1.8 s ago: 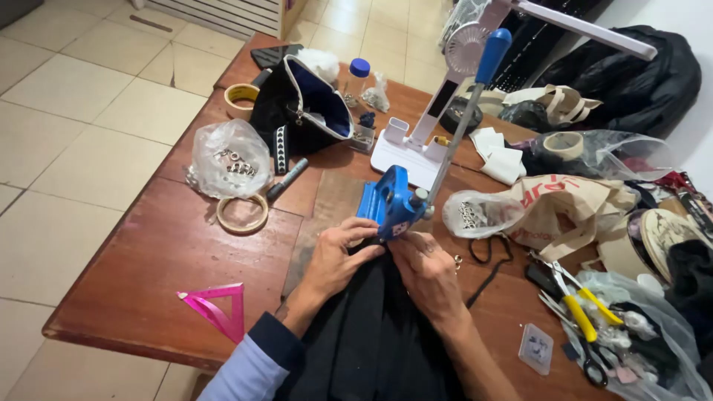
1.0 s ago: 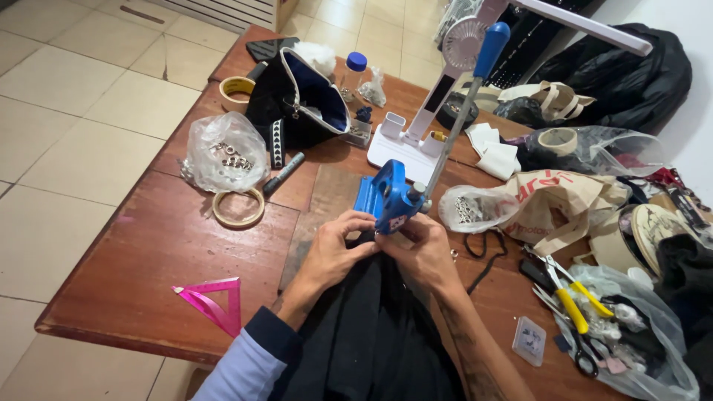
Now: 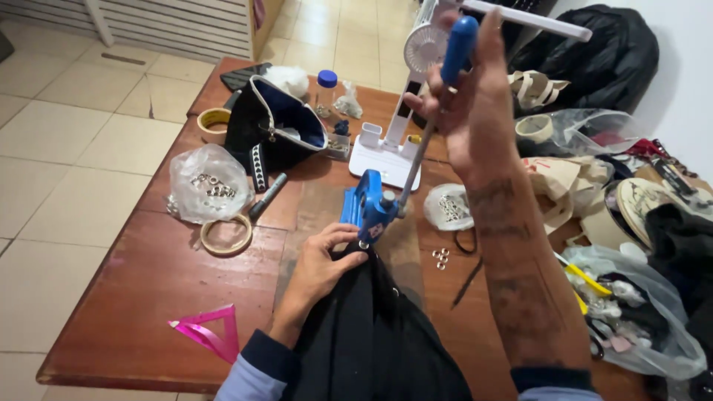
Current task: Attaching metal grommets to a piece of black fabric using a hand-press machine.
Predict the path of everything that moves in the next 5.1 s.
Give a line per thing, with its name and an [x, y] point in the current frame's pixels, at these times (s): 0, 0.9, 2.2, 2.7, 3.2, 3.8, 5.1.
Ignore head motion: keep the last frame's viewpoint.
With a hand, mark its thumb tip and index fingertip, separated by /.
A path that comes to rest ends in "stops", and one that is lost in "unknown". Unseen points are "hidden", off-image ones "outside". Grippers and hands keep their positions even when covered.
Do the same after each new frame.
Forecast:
black fabric garment: [368, 334] [344, 328] [376, 360] [389, 400] [375, 361] [375, 360] [365, 356]
hand press lever with blue grip: [437, 111] [404, 290] [425, 121] stops
silver metal grommet: [363, 245] [362, 243] [417, 287] [465, 343] [406, 302] [392, 303] hidden
left hand: [362, 259]/[363, 241] [360, 257]/[360, 239] [321, 293]/[318, 302] [319, 341]/[323, 328] [325, 288]/[321, 268] [368, 296]/[364, 275] [361, 296]/[362, 298]
right hand: [503, 29]/[439, 22] [380, 358]/[382, 372] [437, 276]/[432, 280] [490, 338]/[472, 336] [411, 301]/[408, 297] [444, 263]/[450, 255] [396, 288]/[388, 288]

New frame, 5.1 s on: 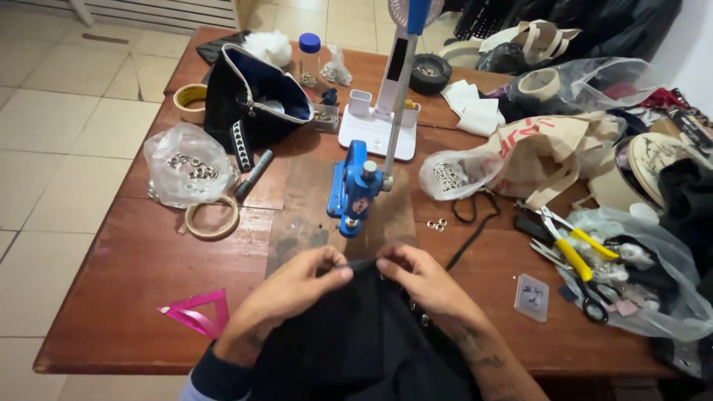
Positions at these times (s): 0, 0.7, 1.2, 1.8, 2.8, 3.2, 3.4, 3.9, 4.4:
black fabric garment: [351, 338] [349, 315] [343, 315] [351, 318] [347, 314] [339, 321] stops
left hand: [345, 276]/[347, 278] [337, 215]/[331, 220] [357, 227]/[355, 212] [355, 233]/[350, 214] [352, 233]/[346, 213] [347, 235]/[343, 216] stops
right hand: [382, 266]/[374, 266] [361, 215]/[366, 219] [354, 216]/[360, 217] [410, 195]/[409, 191] [414, 204]/[413, 190] [344, 227]/[348, 222] [346, 229]/[345, 226] [334, 234]/[341, 225] [331, 236]/[343, 221]

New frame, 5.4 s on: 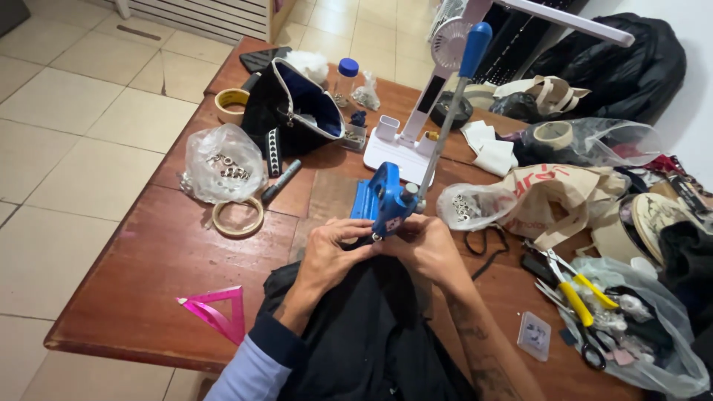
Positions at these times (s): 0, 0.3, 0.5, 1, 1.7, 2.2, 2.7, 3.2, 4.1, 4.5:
black fabric garment: [362, 332] [365, 328] [366, 327] [357, 317] [363, 330] [361, 335] [365, 335] [407, 376] [402, 353] [402, 351]
hand press lever with blue grip: [452, 111] [452, 111] [452, 111] [439, 256] [473, 177] [471, 118] stops
silver metal grommet: [377, 236] [376, 234] [379, 236] [379, 240] [379, 246] [378, 234] [384, 239] [456, 323] [415, 290] [415, 292]
silver metal grommet: hidden hidden hidden hidden hidden [477, 256] [477, 256] [477, 256] [459, 240] [463, 235]
left hand: [382, 249]/[377, 230] [379, 250]/[375, 227] [376, 252]/[375, 229] [372, 251]/[372, 232] [376, 256]/[374, 237] [358, 231]/[353, 234] [356, 233]/[350, 240] [362, 303]/[353, 315] [385, 286]/[388, 275] [388, 291]/[389, 282]
right hand: [371, 248]/[379, 237] [439, 193]/[436, 167] [545, 37]/[500, 12] [425, 307]/[444, 342] [534, 116]/[509, 127] [406, 232]/[395, 234] [399, 242]/[399, 238] [472, 325]/[485, 317] [457, 251]/[457, 242] [458, 248]/[463, 242]

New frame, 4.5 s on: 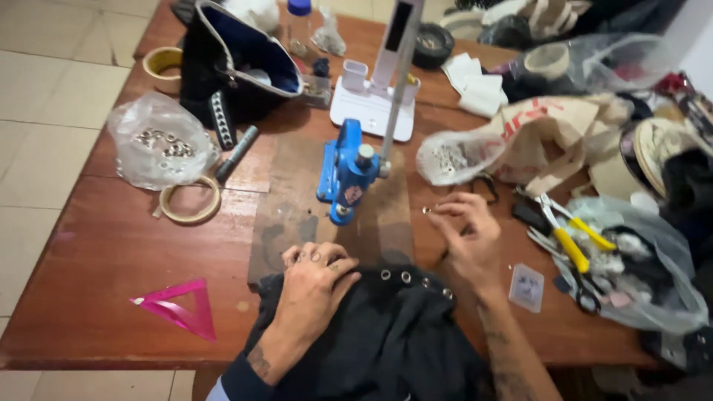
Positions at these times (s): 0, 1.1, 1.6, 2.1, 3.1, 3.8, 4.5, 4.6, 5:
black fabric garment: [373, 340] [365, 346] [347, 324] [340, 309] [341, 314] [352, 322] [337, 326] [336, 328] [326, 325]
silver metal grommet: [405, 277] hidden hidden hidden hidden [375, 257] [371, 263] [371, 263] hidden
silver metal grommet: [385, 274] hidden hidden hidden hidden [365, 240] hidden hidden hidden
left hand: [355, 276]/[356, 266] [338, 281]/[339, 272] [331, 237]/[324, 223] [329, 204]/[321, 196] [349, 220]/[348, 205] [348, 223]/[345, 207] [348, 233]/[340, 214] [346, 235]/[339, 215] [341, 234]/[334, 214]
right hand: [431, 221]/[436, 213] [370, 267]/[361, 261] [368, 226]/[363, 226] [350, 202]/[359, 206] [353, 200]/[352, 205] [447, 171]/[445, 162] [400, 207]/[405, 192] [364, 228]/[369, 212] [342, 222]/[346, 215]

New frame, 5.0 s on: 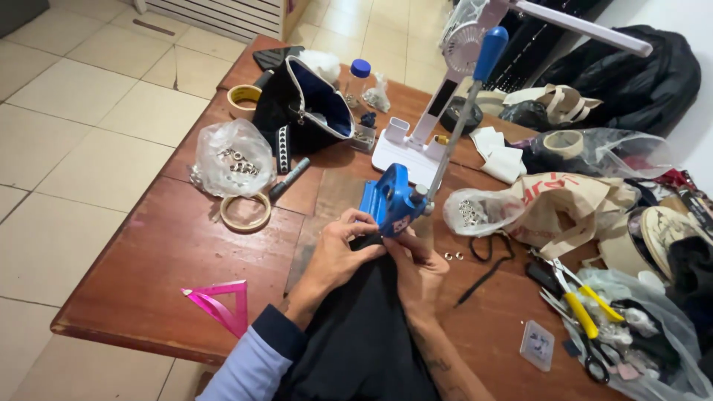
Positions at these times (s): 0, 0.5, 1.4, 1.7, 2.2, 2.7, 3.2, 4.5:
black fabric garment: [362, 334] [365, 335] [371, 341] [368, 341] [378, 333] [383, 339] [369, 334] [369, 328]
silver metal grommet: hidden hidden [402, 282] [405, 280] [418, 282] [417, 283] [406, 281] [403, 279]
left hand: [386, 252]/[382, 234] [383, 252]/[381, 236] [387, 254]/[383, 235] [385, 252]/[383, 229] [468, 6]/outside [387, 258]/[389, 231] [383, 252]/[382, 232] [380, 250]/[381, 232]
right hand: [388, 242]/[393, 237] [377, 244]/[384, 240] [383, 243]/[389, 239] [376, 246]/[390, 238] [395, 245]/[402, 232] [389, 246]/[396, 239] [381, 247]/[388, 238] [544, 126]/[497, 107]

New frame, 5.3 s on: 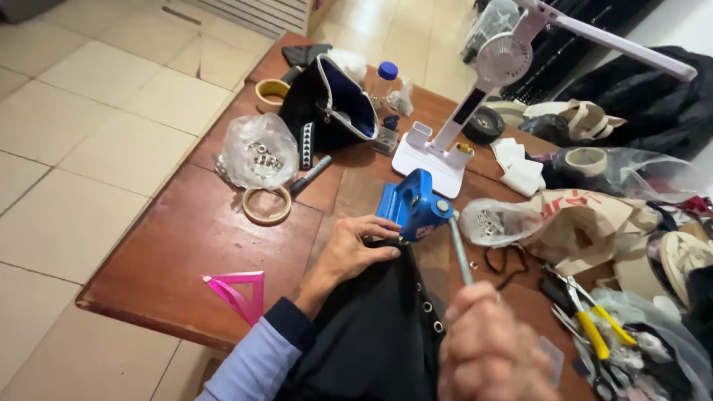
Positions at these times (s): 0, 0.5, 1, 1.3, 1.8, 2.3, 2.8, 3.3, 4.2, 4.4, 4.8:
black fabric garment: [373, 334] [374, 329] [391, 340] [387, 342] [386, 334] [452, 394] [410, 360] [419, 350] [409, 358] [405, 362] [407, 353]
hand press lever with blue grip: [468, 284] [448, 313] [549, 144] [529, 139] stops
silver metal grommet: hidden hidden [422, 269] [419, 271] [432, 280] [445, 290] [457, 300] [461, 296] hidden hidden hidden
silver metal grommet: hidden hidden [406, 242] [404, 242] [419, 257] [429, 275] [439, 293] [444, 290] [444, 298] hidden hidden
left hand: [395, 254]/[400, 238] [397, 259]/[401, 244] [400, 254]/[403, 236] [387, 248]/[383, 218] [381, 244]/[365, 253] [461, 319]/[448, 314] [369, 264]/[360, 259] [400, 284]/[402, 272] [391, 292]/[396, 273] [395, 292]/[395, 280] [394, 274]/[390, 268]
right hand: [450, 352]/[455, 385] [416, 372]/[421, 388] [612, 36]/[597, 29] [457, 193]/[448, 196] [439, 253]/[435, 255] [479, 351]/[471, 352] [441, 299]/[443, 296] [479, 268]/[482, 254] [430, 261]/[433, 243] [424, 297]/[424, 283] [418, 283]/[419, 276]

